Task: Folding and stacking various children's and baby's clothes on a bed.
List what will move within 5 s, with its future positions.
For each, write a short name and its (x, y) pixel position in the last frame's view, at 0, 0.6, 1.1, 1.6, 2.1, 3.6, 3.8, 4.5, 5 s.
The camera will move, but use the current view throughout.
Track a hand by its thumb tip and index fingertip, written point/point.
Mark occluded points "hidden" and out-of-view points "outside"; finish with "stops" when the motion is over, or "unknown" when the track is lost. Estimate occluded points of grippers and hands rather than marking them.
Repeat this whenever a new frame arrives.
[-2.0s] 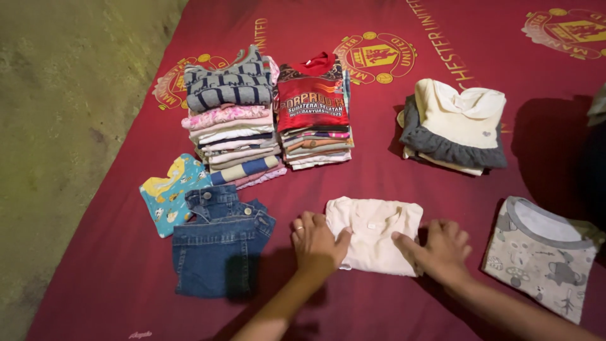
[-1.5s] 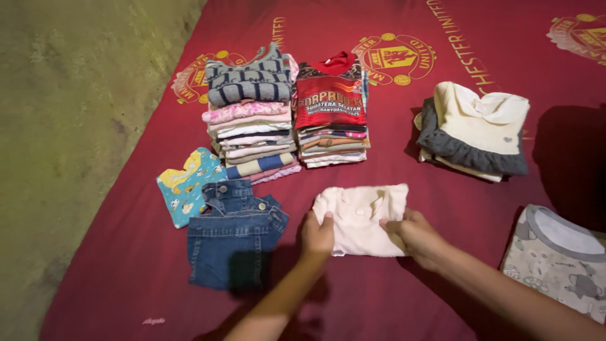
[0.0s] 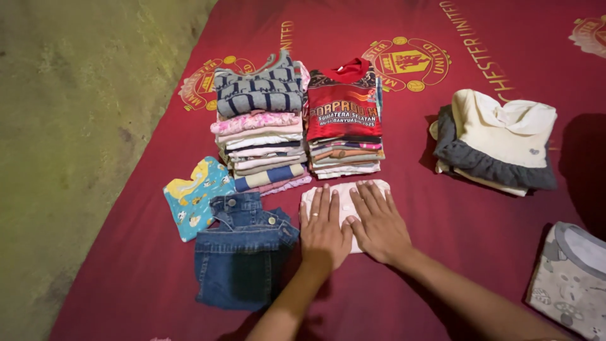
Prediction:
black and grey plaid shorts: hidden hidden hidden hidden outside (451, 151) (428, 164) (538, 176) (468, 227)
white baby shorts: hidden hidden hidden hidden outside hidden (394, 181) (453, 206) (390, 198)
left hand: (347, 221)/(333, 191) (347, 220)/(333, 191) (347, 220)/(334, 192) (358, 215)/(345, 181) outside (400, 150)/(465, 146) (392, 166)/(442, 162) (418, 181)/(448, 179) (354, 175)/(385, 164)
right hand: (351, 218)/(355, 189) (351, 217)/(354, 189) (352, 218)/(355, 189) (371, 212)/(373, 180) outside (466, 224)/(463, 167) (434, 212)/(429, 165) (584, 181)/(552, 172) (466, 245)/(445, 234)

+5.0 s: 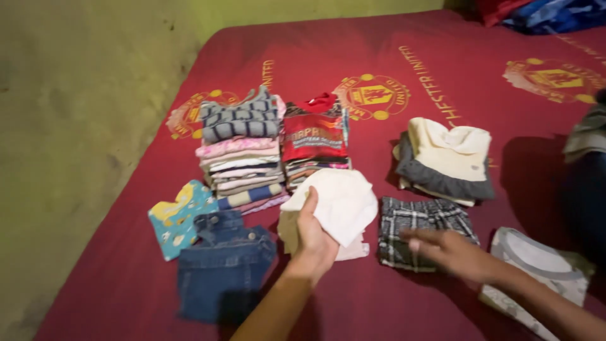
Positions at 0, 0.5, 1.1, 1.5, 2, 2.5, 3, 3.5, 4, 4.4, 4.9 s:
white baby shorts: (336, 204) (320, 182) (274, 208) (139, 245) (109, 277) stops
blue denim overalls: (223, 268) (223, 268) (200, 288) outside outside stops
turquoise bee-print shirt with yellow collar: (180, 217) (180, 217) (180, 217) (180, 217) (175, 229) (210, 296) (231, 289) outside outside (221, 323) (212, 287)
left hand: (310, 188)/(337, 178) (307, 225)/(289, 192) (266, 280)/(259, 243) outside/(123, 306) (166, 277)/(168, 272) (214, 309)/(219, 289) (214, 303)/(206, 288) outside/(207, 323) outside/(215, 332) (173, 291)/(186, 257) (216, 315)/(223, 293)
right hand: (414, 246)/(399, 239) (344, 169)/(322, 168) (291, 190)/(275, 189) (159, 227)/(150, 225) (214, 237)/(195, 231) (249, 291)/(245, 268) (259, 274)/(261, 257) outside/(243, 323) (254, 322)/(241, 309) (233, 231)/(225, 244) (260, 293)/(247, 282)

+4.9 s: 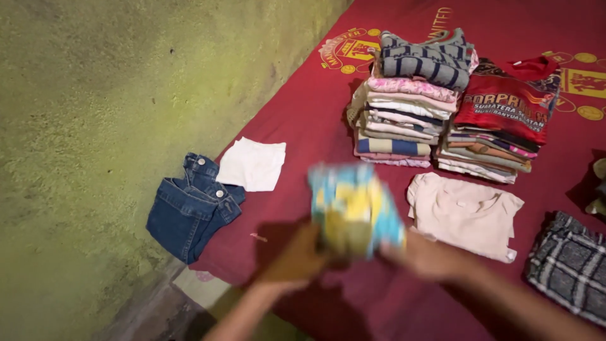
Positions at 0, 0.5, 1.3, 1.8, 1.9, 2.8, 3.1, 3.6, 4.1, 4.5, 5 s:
turquoise bee-print shirt with yellow collar: (353, 213) (350, 219) (355, 219) (482, 218) (482, 217) (467, 215) stops
left hand: (341, 239)/(349, 224) (334, 224)/(320, 205) (344, 209)/(348, 208) (450, 213)/(440, 194) (442, 211)/(429, 189) (286, 202)/(283, 178) (376, 219)/(379, 193) (382, 207)/(385, 177) (256, 235)/(246, 208) (215, 221)/(216, 206) (221, 216)/(222, 201)
right hand: (384, 242)/(367, 226) (369, 214)/(359, 220) (365, 211)/(376, 212) (497, 224)/(540, 205) (490, 227)/(533, 203) (322, 254)/(309, 254) (452, 191)/(440, 187) (393, 219)/(389, 201) (303, 201)/(309, 171) (295, 220)/(287, 204) (251, 298)/(244, 272)

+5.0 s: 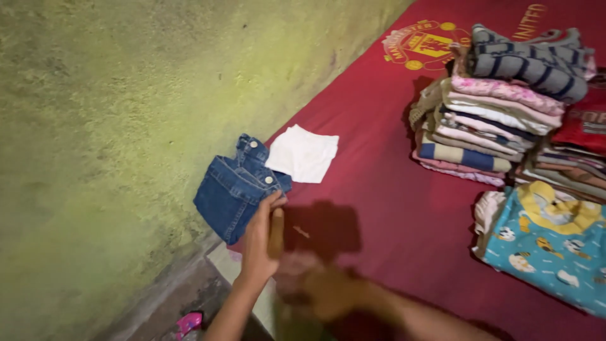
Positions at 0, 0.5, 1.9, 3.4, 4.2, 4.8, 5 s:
pale pink baby shirt: (487, 213) (487, 213) (563, 232) (487, 218) stops
turquoise bee-print shirt with yellow collar: (551, 242) (551, 242) (525, 214) (543, 248) stops
grey and navy top bundled with pink floral garment: (526, 68) (526, 68) (526, 68) (526, 68) (521, 78) stops
left hand: (281, 207)/(281, 192) (480, 243)/(492, 220) (548, 226)/(548, 217) (445, 194)/(447, 157) (436, 194)/(436, 155) (441, 175)/(436, 145) (474, 141)/(462, 124)
right hand: (299, 293)/(294, 266) outside outside (542, 74)/(585, 19) (492, 135)/(530, 64) (506, 110)/(542, 78) (507, 110)/(546, 75)

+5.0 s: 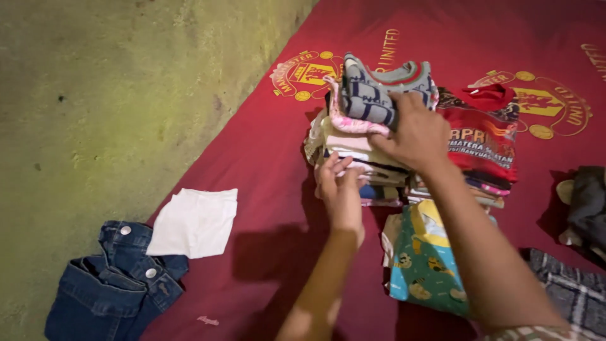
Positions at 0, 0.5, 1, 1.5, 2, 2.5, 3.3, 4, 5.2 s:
grey and navy top bundled with pink floral garment: (381, 95) (384, 97) (415, 72) (396, 90) (406, 76) (382, 60) (438, 36) (369, 99) (363, 90)
light pink baby shorts: (352, 142) (350, 123) (379, 109) (368, 111) (373, 104) (314, 83) (312, 107) (300, 125) (200, 193)
left hand: (352, 169)/(339, 152) (347, 130)/(338, 133) (365, 89)/(362, 98) (359, 132)/(353, 107) (365, 108)/(368, 109) (275, 48)/(272, 44) (283, 58)/(275, 63) (265, 75)/(262, 81) (299, 202)/(297, 184)
right hand: (372, 133)/(394, 96) (388, 128)/(407, 105) (433, 79)/(434, 80) (417, 93)/(421, 89) (436, 77)/(434, 81) (398, 74)/(418, 43) outside/(477, 1) (354, 145)/(367, 77) (337, 236)/(304, 193)

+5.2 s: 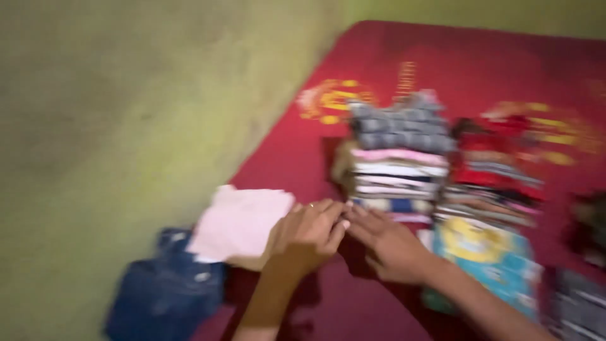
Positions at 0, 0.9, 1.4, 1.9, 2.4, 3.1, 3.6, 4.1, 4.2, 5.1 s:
cream floral dress with green bows: hidden outside outside outside (336, 291) (338, 301) (341, 294) (312, 303) (306, 303) (321, 297)
left hand: (342, 225)/(339, 210) outside outside outside (306, 299)/(283, 267) (319, 263)/(308, 255) (331, 273)/(321, 248) (282, 305)/(275, 262) (277, 307)/(271, 262) (242, 314)/(248, 283)
right hand: (372, 255)/(343, 218) outside outside outside (370, 305)/(380, 266) (352, 272)/(360, 248) (352, 267)/(347, 235) (342, 285)/(359, 277) (336, 304)/(355, 282) (378, 258)/(355, 232)

